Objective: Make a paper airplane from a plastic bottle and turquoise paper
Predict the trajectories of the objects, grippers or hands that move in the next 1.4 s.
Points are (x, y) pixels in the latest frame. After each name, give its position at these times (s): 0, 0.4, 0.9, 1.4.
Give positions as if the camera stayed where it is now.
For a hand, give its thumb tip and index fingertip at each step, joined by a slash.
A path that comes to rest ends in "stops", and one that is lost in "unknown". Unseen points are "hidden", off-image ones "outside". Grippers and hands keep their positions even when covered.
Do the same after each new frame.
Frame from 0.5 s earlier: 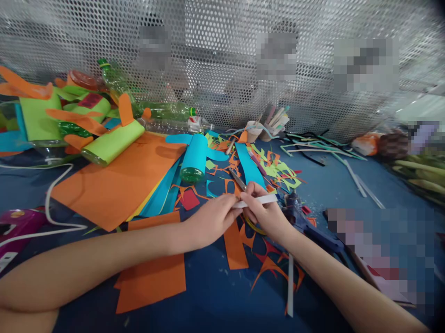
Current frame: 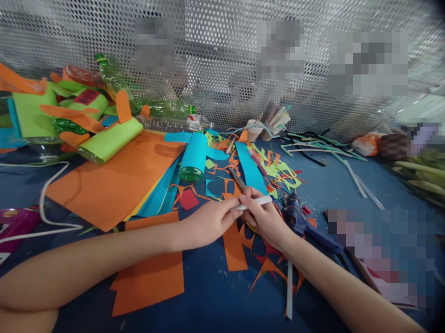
left hand: (240, 212)/(247, 211) (232, 208)/(228, 206) (227, 252)/(236, 235) (227, 253)/(237, 236)
right hand: (239, 194)/(247, 205) (263, 182)/(249, 196) (241, 195)/(242, 200) (234, 200)/(245, 206)

